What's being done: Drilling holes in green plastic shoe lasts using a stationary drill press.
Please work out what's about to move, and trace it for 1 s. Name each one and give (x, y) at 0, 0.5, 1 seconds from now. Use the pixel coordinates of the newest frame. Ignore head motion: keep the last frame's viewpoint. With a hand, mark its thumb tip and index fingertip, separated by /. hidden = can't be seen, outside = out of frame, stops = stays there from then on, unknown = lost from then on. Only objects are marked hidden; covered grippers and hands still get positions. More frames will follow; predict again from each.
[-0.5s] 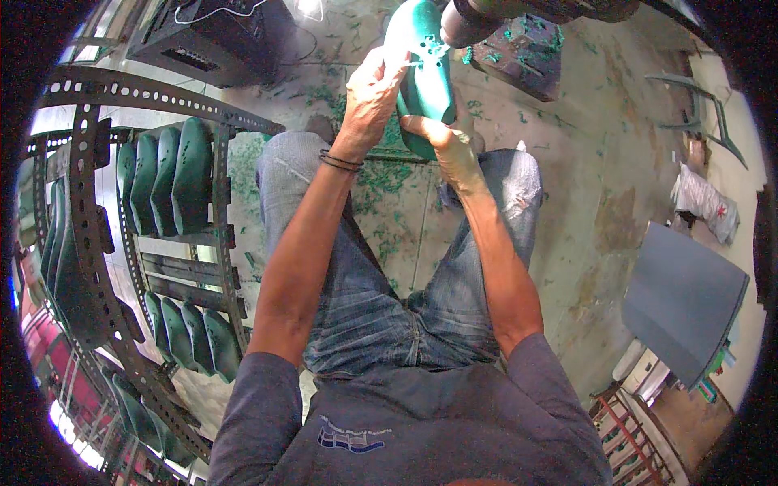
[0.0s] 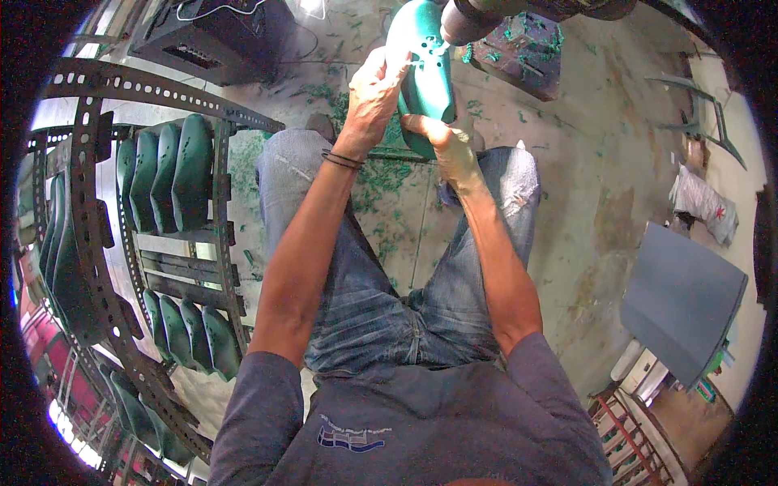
green plastic shoe last: (422, 73) (421, 79) (400, 106)
left hand: (408, 59)/(409, 56) (412, 65)/(409, 61) (343, 44)/(324, 27)
right hand: (411, 119)/(428, 84) (410, 125)/(427, 88) (401, 147)/(419, 121)

